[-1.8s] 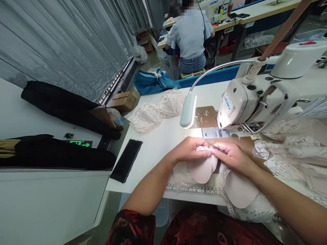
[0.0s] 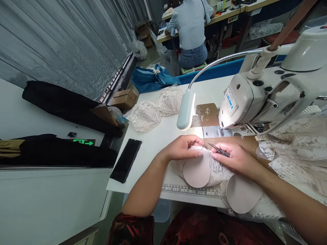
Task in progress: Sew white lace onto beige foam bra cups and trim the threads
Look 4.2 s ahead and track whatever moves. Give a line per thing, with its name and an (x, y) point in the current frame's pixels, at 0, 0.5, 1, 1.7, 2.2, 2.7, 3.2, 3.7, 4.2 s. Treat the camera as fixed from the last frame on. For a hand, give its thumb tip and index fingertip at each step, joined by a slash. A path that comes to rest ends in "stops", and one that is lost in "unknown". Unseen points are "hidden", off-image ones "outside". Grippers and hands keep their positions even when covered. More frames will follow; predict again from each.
white lace bra with beige foam cups: (221, 178) (221, 176) (222, 177) (221, 178) (219, 178) (156, 110) (152, 108) stops
small metal thread snips: (219, 150) (218, 147) (216, 152) (223, 150) (272, 176) hidden hidden hidden outside
left hand: (205, 156)/(206, 147) (211, 152)/(210, 153) (216, 159)/(204, 160) (208, 147)/(211, 150) (201, 155)/(202, 151) (131, 124)/(135, 122) (175, 128)/(174, 116) outside outside
right hand: (211, 153)/(212, 156) (219, 148)/(211, 145) (213, 151)/(210, 153) (221, 151)/(220, 150) (258, 180)/(255, 170) (177, 126)/(171, 114) (209, 156)/(204, 158) outside outside

